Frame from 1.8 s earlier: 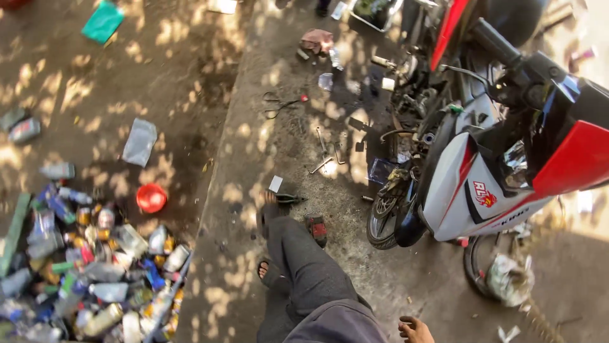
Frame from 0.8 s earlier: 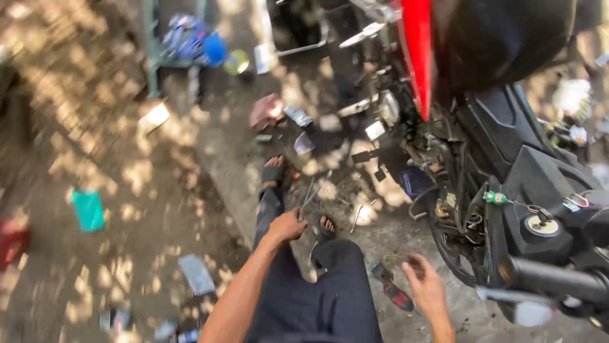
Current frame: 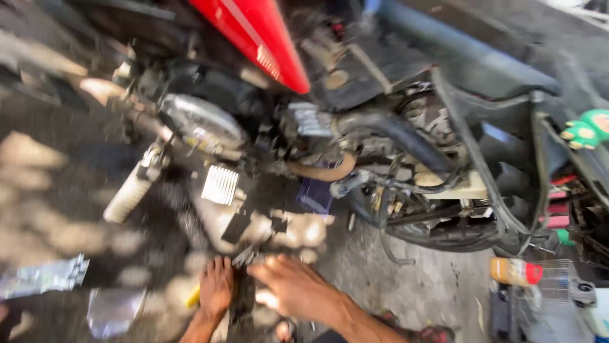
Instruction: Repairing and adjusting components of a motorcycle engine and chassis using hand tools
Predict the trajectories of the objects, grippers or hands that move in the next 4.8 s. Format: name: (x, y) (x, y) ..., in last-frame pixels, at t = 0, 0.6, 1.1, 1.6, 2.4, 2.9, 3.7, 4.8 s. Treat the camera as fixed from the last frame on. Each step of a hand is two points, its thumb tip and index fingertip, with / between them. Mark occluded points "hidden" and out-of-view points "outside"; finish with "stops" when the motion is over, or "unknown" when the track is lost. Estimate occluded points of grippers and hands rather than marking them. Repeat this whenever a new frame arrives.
yellow-handled screwdriver: (204, 288) (212, 289) (219, 290) stops
brown-handled screwdriver: (235, 262) hidden hidden hidden hidden hidden hidden (245, 278)
thin rubber hose: (383, 229) (383, 229) (440, 248) (460, 230) (474, 224) (469, 224) (469, 220) (481, 228)
left hand: (231, 276)/(227, 258) (318, 184)/(323, 173) (418, 246)/(424, 235) (443, 231)/(449, 222) (470, 212)/(470, 200) (470, 206)/(462, 202) (459, 202)/(468, 193) (459, 227)/(483, 201)
right hand: (260, 299)/(252, 273) (367, 284)/(366, 276) (449, 250)/(442, 238) (474, 226)/(471, 218) (481, 230)/(471, 225) (477, 226)/(475, 217) (485, 222)/(478, 220) (495, 217)/(491, 212)

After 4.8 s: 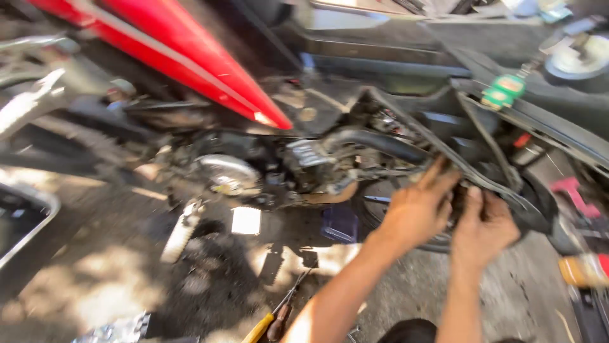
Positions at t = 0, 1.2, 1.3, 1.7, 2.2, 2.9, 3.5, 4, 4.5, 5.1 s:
thin rubber hose: (460, 195) hidden hidden hidden hidden (430, 204) stops
thick black intake hose: (373, 141) (354, 132) (352, 132) (355, 131) (385, 123) (420, 147) (414, 150) (414, 144) (399, 137) (384, 131)
left hand: (445, 201)/(456, 173) (335, 154)/(329, 143) (333, 155)/(329, 141) (351, 156)/(336, 127) (343, 164)/(338, 137) (332, 150)/(328, 138) (334, 151)/(328, 133) (335, 165)/(327, 132) (279, 282)/(275, 285) (276, 334)/(280, 317)
right hand: (474, 185)/(472, 183) (344, 149)/(343, 122) (345, 143)/(345, 120) (348, 122)/(358, 107) (374, 135)/(371, 114) (350, 110)/(360, 104) (353, 115)/(362, 119) (350, 118)/(359, 124) (334, 137)/(345, 147) (340, 134)/(344, 122)

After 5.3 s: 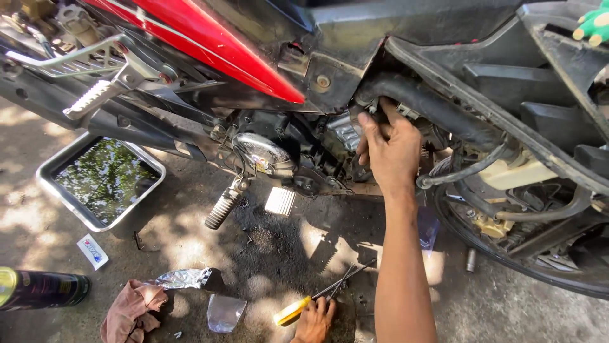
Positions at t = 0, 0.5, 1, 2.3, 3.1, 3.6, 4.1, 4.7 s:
brown-handled screwdriver: (332, 296) (264, 249) (326, 187) (327, 190) (324, 164) (327, 163) (326, 159) (332, 170)
left hand: (325, 317)/(332, 299) (264, 278)/(267, 241) (319, 207)/(319, 180) (329, 200)/(340, 176) (317, 199)/(324, 162) (318, 202)/(325, 165) (319, 203)/(324, 164) (328, 217)/(330, 176)
right hand: (363, 117)/(377, 97) (360, 121)/(378, 99) (358, 116)/(379, 104) (356, 119)/(375, 97) (350, 116)/(367, 94) (352, 119)/(364, 102) (350, 116)/(370, 91) (346, 120)/(372, 95)

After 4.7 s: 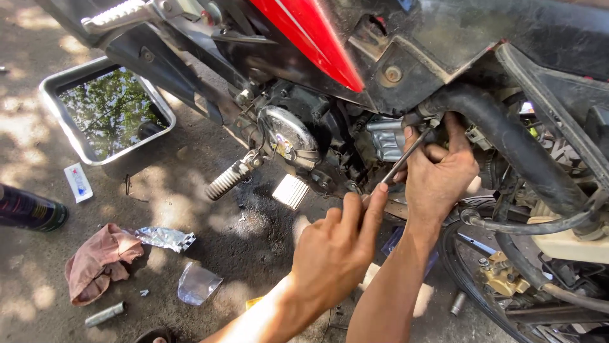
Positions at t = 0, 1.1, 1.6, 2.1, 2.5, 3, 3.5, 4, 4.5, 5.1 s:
brown-handled screwdriver: (384, 182) (380, 191) (384, 180) (374, 191) (376, 194) (389, 178) (387, 177) (380, 196) (389, 174) (387, 193)
left hand: (358, 230)/(376, 187) (369, 230)/(388, 184) (371, 220)/(380, 185) (375, 206)/(383, 181) (370, 218)/(380, 179) (371, 229)/(382, 180) (368, 231)/(377, 177) (380, 207)/(390, 177) (376, 224)/(384, 174) (388, 223)/(386, 179)
right hand: (407, 128)/(444, 110) (404, 129)/(436, 105) (405, 131)/(438, 106) (404, 127)/(436, 103) (409, 126)/(441, 101) (405, 128)/(435, 102) (401, 139)/(434, 102) (410, 138)/(438, 103) (405, 133)/(432, 101) (412, 131)/(437, 107)

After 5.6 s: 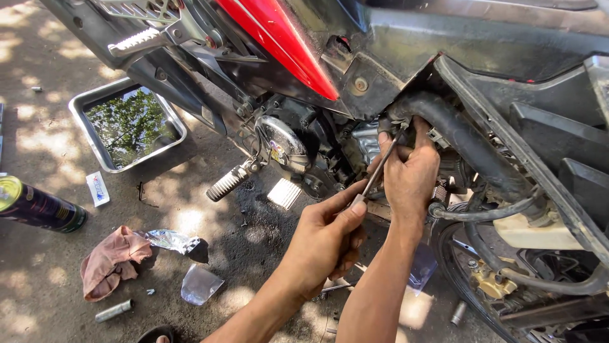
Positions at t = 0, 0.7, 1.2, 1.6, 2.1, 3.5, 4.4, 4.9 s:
brown-handled screwdriver: (364, 194) (376, 181) (380, 180) (360, 189) (276, 237) (300, 232) (293, 277) (277, 265)
fuel line with injector fitting: (479, 214) (479, 214) (479, 214) (479, 214) (445, 225) (475, 202) (460, 176) (435, 128)
left hand: (363, 205)/(370, 178) (371, 219)/(370, 178) (363, 239)/(373, 181) (360, 235)/(366, 182) (282, 251)/(287, 246) (297, 243)/(302, 243) (300, 281)/(295, 280) (384, 148)/(421, 110)
right hand: (383, 134)/(406, 108) (386, 135)/(415, 109) (390, 134)/(422, 110) (384, 143)/(419, 111) (390, 213)/(425, 209) (448, 153)/(471, 153) (433, 162)/(427, 151) (440, 125)/(425, 141)

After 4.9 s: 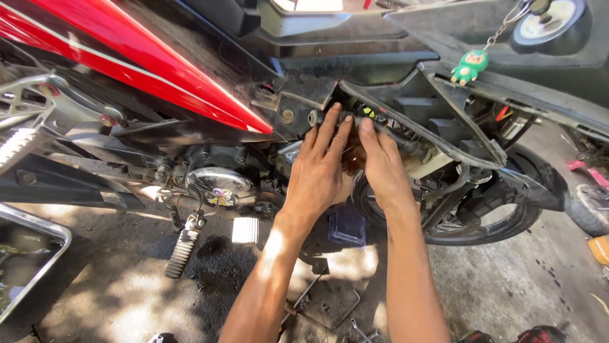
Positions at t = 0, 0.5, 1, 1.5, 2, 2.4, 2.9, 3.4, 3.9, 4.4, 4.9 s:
fuel line with injector fitting: (357, 123) (374, 123) (396, 135) (389, 120) (389, 118) (396, 121) (398, 118) (402, 117) (407, 118) (406, 118) (395, 120)
left hand: (331, 149)/(347, 115) (356, 129)/(366, 107) (386, 135)/(385, 119) (359, 148)/(355, 126) (372, 145)/(363, 128) (374, 140)/(367, 124) (373, 123)/(374, 131) (359, 126)/(368, 125) (376, 129)/(377, 136) (387, 146)/(395, 144) (386, 149)/(389, 129)
right hand: (362, 120)/(347, 133) (404, 146)/(412, 135) (411, 159)/(410, 147) (403, 145)/(397, 123) (401, 146)/(395, 124) (408, 150)/(403, 127) (398, 150)/(406, 132) (399, 148)/(411, 131) (399, 151)/(413, 135) (408, 151)/(407, 134) (392, 151)/(378, 127)

